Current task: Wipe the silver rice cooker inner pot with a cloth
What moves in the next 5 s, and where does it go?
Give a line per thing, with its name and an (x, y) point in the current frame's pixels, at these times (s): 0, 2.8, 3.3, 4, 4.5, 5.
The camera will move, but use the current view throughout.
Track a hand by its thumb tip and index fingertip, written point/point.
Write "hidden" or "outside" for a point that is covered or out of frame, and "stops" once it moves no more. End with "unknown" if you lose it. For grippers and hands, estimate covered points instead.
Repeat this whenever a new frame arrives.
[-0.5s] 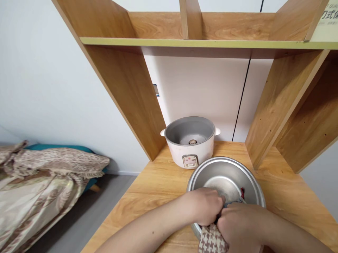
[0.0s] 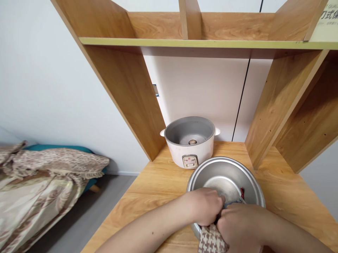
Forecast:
brown and white houndstooth cloth: (213, 237) (227, 227) (251, 222) (250, 228) stops
left hand: (213, 216)/(216, 211) outside/(216, 228) outside/(229, 236) outside/(239, 226) stops

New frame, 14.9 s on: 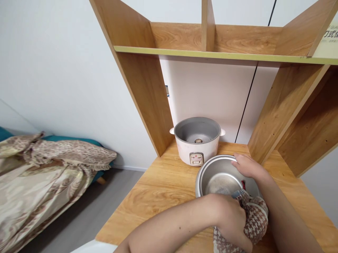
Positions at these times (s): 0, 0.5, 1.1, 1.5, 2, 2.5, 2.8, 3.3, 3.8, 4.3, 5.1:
brown and white houndstooth cloth: (250, 219) (250, 219) (251, 219) (250, 219) (250, 219) (250, 219) (250, 219) (246, 221) (238, 226) (236, 224) (237, 227)
left hand: outside/(236, 227) outside/(236, 226) outside/(236, 226) outside/(236, 225) outside/(236, 226) outside/(235, 225) outside/(236, 227) outside/(230, 230) (219, 251)/(217, 230) (225, 251)/(218, 230) outside/(226, 225)
right hand: (232, 161)/(234, 162) (232, 161)/(234, 162) (232, 161)/(233, 162) (233, 161)/(234, 162) (232, 161)/(234, 162) (232, 160)/(234, 162) (233, 161)/(234, 162) (233, 162)/(234, 162) (233, 158)/(235, 164) (235, 162)/(241, 163) (232, 161)/(234, 162)

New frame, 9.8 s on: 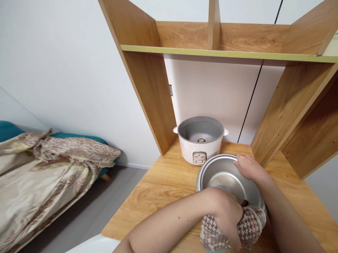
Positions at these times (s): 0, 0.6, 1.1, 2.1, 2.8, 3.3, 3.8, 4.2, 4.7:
left hand: outside/(232, 223) outside/(231, 224) outside/(232, 224) outside/(234, 224) outside/(231, 234) outside/(231, 222) outside/(228, 227) stops

